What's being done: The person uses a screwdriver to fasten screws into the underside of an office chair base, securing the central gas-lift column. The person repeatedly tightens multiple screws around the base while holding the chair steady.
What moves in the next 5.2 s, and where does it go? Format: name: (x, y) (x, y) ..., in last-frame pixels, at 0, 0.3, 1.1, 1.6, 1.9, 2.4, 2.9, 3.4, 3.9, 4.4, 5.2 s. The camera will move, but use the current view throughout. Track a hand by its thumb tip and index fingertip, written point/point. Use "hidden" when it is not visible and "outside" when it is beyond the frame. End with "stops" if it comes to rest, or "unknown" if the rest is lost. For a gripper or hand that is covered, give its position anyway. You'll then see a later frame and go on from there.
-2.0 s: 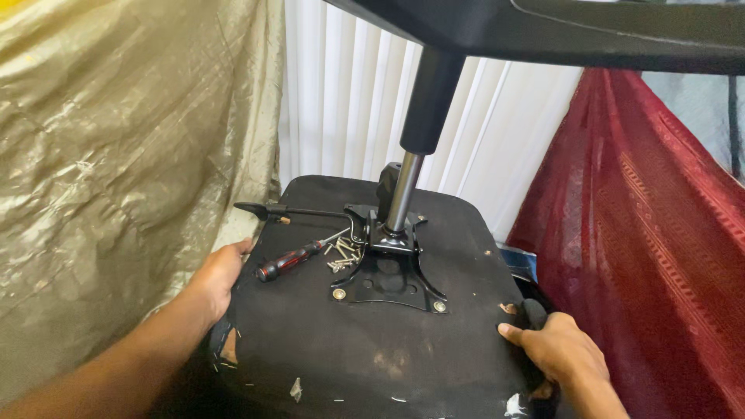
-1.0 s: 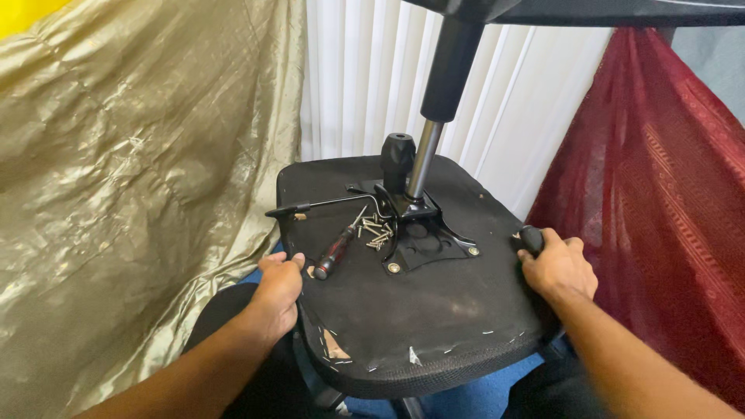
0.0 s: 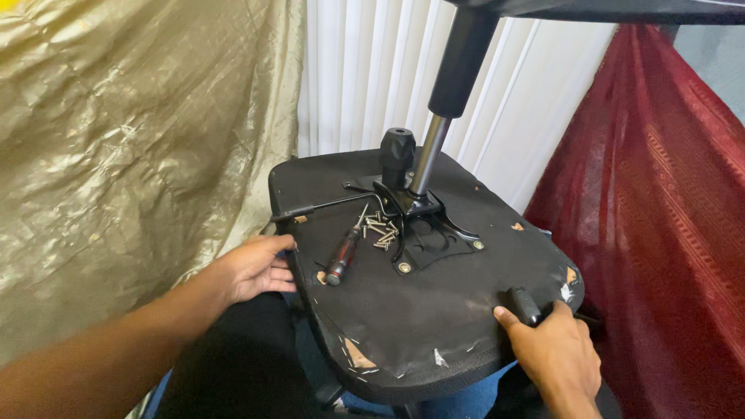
black office chair: (412, 223) (418, 226) (440, 238) (443, 241) (443, 236) (433, 235) (445, 233) (441, 232) (456, 232) stops
black-handled screwdriver: (526, 308) (557, 285) (579, 326) (602, 314) (615, 283) (607, 274) (621, 264) (617, 253) (650, 259) (641, 259) (639, 269)
left hand: (294, 242)/(302, 249) (314, 269)/(320, 277) (302, 221)/(273, 194) (316, 256)/(282, 211) (309, 288)/(267, 245) (290, 249)/(287, 248) (307, 249)/(307, 241) (307, 269)/(296, 261) (308, 251)/(301, 261) (306, 238)/(294, 252) (303, 236)/(297, 248)
right hand: (500, 311)/(555, 310) (537, 298)/(575, 279) (550, 335)/(598, 313) (575, 335)/(590, 320) (589, 307)/(615, 290) (574, 283)/(611, 283) (583, 273)/(628, 281) (582, 267)/(626, 278) (610, 273)/(671, 298) (602, 272)/(654, 290) (600, 281)/(646, 300)

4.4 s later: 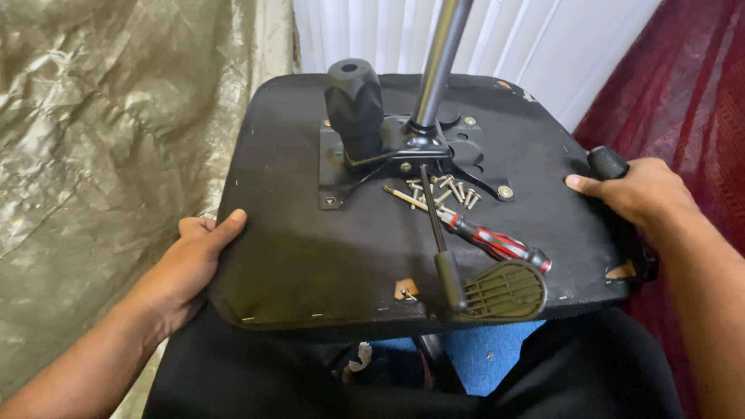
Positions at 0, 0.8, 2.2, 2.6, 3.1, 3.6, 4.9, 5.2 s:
black office chair: (417, 169) (415, 170) (408, 185) (408, 185) (428, 179) stops
black-handled screwdriver: (608, 165) (608, 177) (601, 205) (584, 194) (578, 195) (573, 193) stops
left hand: (238, 211)/(228, 230) (234, 208)/(231, 224) (254, 222)/(212, 209) (269, 225)/(206, 189) (448, 221)/(448, 199) (475, 227)/(465, 211) (463, 217)/(476, 211) (459, 223)/(475, 222)
right hand: (572, 186)/(618, 195) (572, 196)/(614, 206) (571, 225)/(605, 246) (561, 220)/(591, 204) (562, 221)/(594, 183) (561, 208)/(588, 190) stops

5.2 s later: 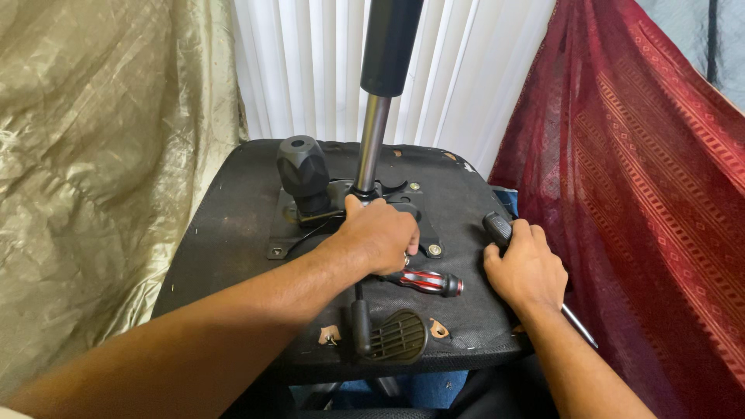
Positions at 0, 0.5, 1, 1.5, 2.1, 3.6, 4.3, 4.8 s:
black-handled screwdriver: (499, 232) (499, 231) (499, 231) (500, 232) (504, 235) (354, 170) (312, 135) (295, 158)
silver screw: hidden (416, 230) (414, 222) (408, 230) (277, 219) hidden (288, 252) (287, 259)
left hand: (394, 259)/(408, 258) (412, 241)/(426, 227) (412, 234)/(426, 216) (402, 240)/(420, 218) (282, 224)/(288, 207) (282, 248)/(282, 239) (285, 263)/(282, 242) (281, 263)/(280, 249)
right hand: (491, 247)/(514, 231) (491, 247)/(514, 231) (491, 248)/(515, 231) (491, 249)/(516, 233) (494, 251)/(519, 234) (319, 178)/(357, 180) (288, 120)/(310, 99) (288, 149)/(297, 114)

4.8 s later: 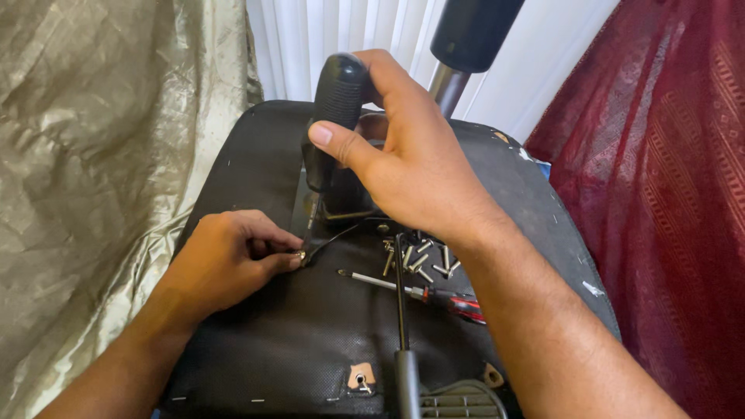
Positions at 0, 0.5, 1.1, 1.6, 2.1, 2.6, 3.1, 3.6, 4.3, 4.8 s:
black-handled screwdriver: (327, 145) (310, 153) (313, 156) (302, 165) (299, 144) (294, 115) (273, 121) (290, 134) (296, 139) (302, 137)
silver screw: (303, 256) (303, 255) (307, 244) (303, 238) stops
left hand: (296, 262)/(294, 243) (294, 254)/(299, 245) (303, 252)/(300, 233) (302, 248)/(302, 236) stops
right hand: (319, 134)/(332, 84) (294, 148)/(288, 70) (285, 117)/(293, 46) (278, 117)/(281, 65) (271, 129)/(263, 67) (286, 115)/(277, 44) (227, 112)/(228, 49) (251, 123)/(254, 69) (258, 126)/(264, 68) (272, 111)/(273, 59)

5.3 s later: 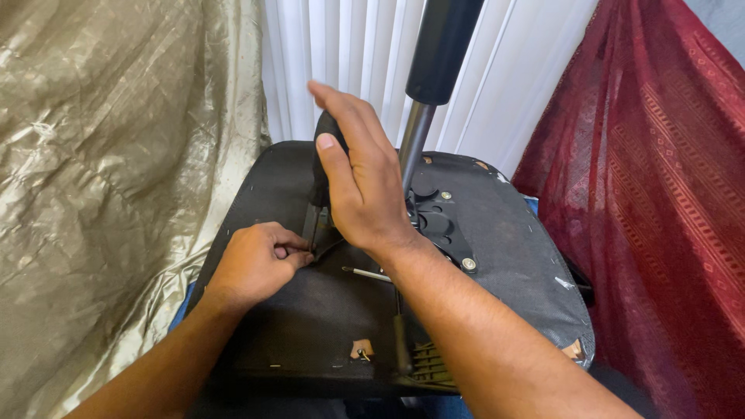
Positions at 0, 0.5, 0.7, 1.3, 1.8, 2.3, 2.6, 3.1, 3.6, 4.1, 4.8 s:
black-handled screwdriver: (321, 172) (317, 177) (315, 175) (321, 164) (321, 162) (318, 164) (318, 161) (313, 167) (316, 168) (327, 157) (331, 168)
right hand: (325, 135)/(315, 92) (310, 134)/(307, 99) (315, 129)/(305, 89) (290, 137)/(303, 99) (309, 133)/(306, 85) (321, 128)/(306, 73) (287, 140)/(292, 97) (314, 131)/(296, 83) (311, 125)/(306, 85) (294, 134)/(313, 98) (317, 128)/(329, 99)

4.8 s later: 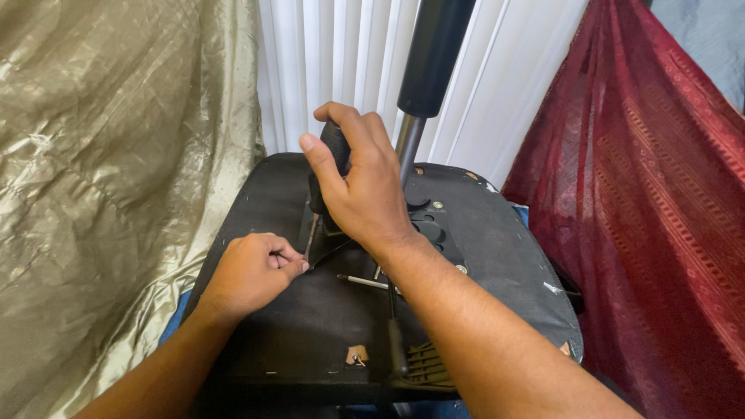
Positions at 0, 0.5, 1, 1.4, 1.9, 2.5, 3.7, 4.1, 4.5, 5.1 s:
black-handled screwdriver: (322, 180) (305, 169) (302, 178) (309, 169) (304, 179) (281, 177) (300, 168) (285, 161) (287, 160) (291, 163)
left hand: (303, 266)/(297, 261) (302, 268)/(299, 258) (304, 268)/(300, 260) (302, 266)/(301, 257) (301, 264)/(298, 253) (302, 264)/(298, 258) (304, 266)/(295, 258) (303, 264)/(296, 257) (309, 233)/(310, 218) (326, 196)/(323, 195)
right hand: (308, 142)/(320, 114) (272, 159)/(284, 118) (293, 147)/(282, 104) (278, 149)/(290, 112) (294, 145)/(286, 98) (263, 151)/(251, 102) (278, 149)/(272, 104) (264, 155)/(262, 117) (260, 149)/(254, 107) (259, 149)/(257, 110)

